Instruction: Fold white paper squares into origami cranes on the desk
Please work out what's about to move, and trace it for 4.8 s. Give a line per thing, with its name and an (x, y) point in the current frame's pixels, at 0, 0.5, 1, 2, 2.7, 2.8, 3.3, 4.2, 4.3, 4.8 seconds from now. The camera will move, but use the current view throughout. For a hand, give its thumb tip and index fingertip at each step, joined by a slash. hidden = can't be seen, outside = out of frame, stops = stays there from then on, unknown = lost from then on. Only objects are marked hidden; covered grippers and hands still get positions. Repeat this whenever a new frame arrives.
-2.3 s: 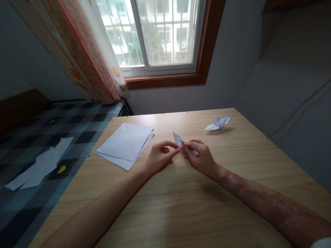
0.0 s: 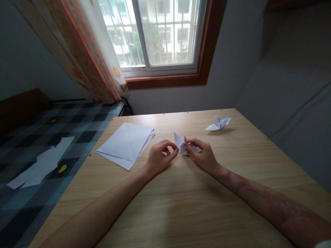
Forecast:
white paper crane in progress: (183, 146) (182, 147) (181, 147) (181, 147) (181, 146) (180, 146) (179, 149) (179, 152) stops
right hand: (185, 145)/(183, 145) (183, 149)/(181, 148) (184, 148)/(182, 149) (184, 148)/(182, 151) (183, 149)/(182, 151) (183, 149)/(182, 150) (187, 143)/(184, 144) (184, 150)/(183, 151) stops

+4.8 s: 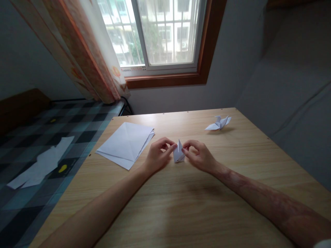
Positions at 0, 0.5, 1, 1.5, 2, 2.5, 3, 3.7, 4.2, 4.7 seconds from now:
white paper crane in progress: (179, 152) (180, 150) (181, 150) (182, 149) (181, 149) (183, 147) (180, 144) (180, 153) stops
left hand: (177, 145)/(175, 148) (180, 148)/(175, 152) (179, 146)/(177, 148) (177, 144)/(176, 147) (178, 145)/(177, 146) (178, 146)/(176, 146) (178, 146)/(177, 148) (181, 153)/(180, 153) (178, 153)/(178, 156) (175, 151)/(175, 150)

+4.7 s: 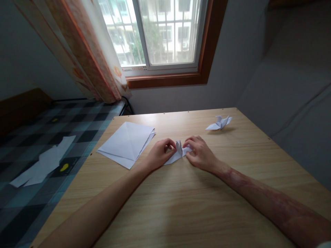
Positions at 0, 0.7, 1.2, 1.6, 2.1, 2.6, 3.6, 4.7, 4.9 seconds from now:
white paper crane in progress: (178, 152) (179, 150) (180, 149) (179, 147) (180, 147) (181, 147) stops
left hand: (176, 150)/(176, 150) (175, 151)/(178, 149) (181, 155)/(180, 149) (180, 153)/(179, 148) (180, 154)/(180, 148) (177, 153)/(179, 149) stops
right hand: (188, 153)/(184, 149) (181, 155)/(180, 148) (180, 154)/(181, 150) (180, 154)/(181, 149) (181, 155)/(179, 149) (184, 154)/(182, 150) (185, 149)/(184, 152) (183, 152)/(185, 142) (183, 151)/(183, 145)

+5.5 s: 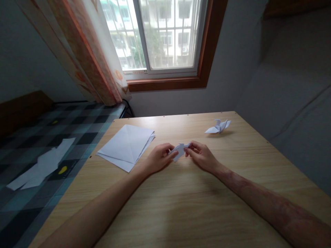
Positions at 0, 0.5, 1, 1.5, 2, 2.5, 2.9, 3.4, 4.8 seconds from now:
left hand: (177, 152)/(177, 155) (177, 150)/(173, 157) (175, 147)/(177, 148) (178, 156)/(177, 149) (175, 152)/(174, 148) (178, 154)/(178, 148) (175, 150)/(173, 145) (171, 149)/(172, 147) (172, 149)/(173, 144)
right hand: (184, 149)/(187, 154) (188, 146)/(187, 146) (186, 149)/(187, 147) (186, 150)/(186, 149) (190, 146)/(189, 143) (188, 148)/(187, 144) (188, 147)/(188, 146) (190, 146)/(187, 144) (189, 147)/(187, 147)

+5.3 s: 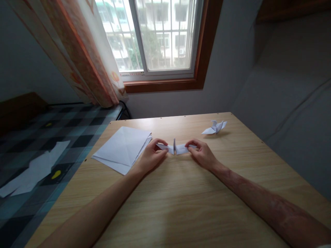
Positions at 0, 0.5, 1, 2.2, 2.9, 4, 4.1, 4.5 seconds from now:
white paper crane in progress: (175, 148) (175, 149) (175, 151) (174, 153) (174, 157) (169, 170) stops
left hand: (168, 150)/(167, 146) (171, 151)/(168, 147) (173, 152)/(168, 152) (174, 151)/(174, 150) (174, 151)/(175, 150) (179, 160)/(177, 164) stops
right hand: (188, 148)/(186, 148) (188, 149)/(184, 148) (186, 151)/(182, 150) (182, 151)/(177, 153) (174, 164)/(184, 172) (182, 152)/(179, 152) (182, 152)/(179, 151) (183, 147)/(181, 150)

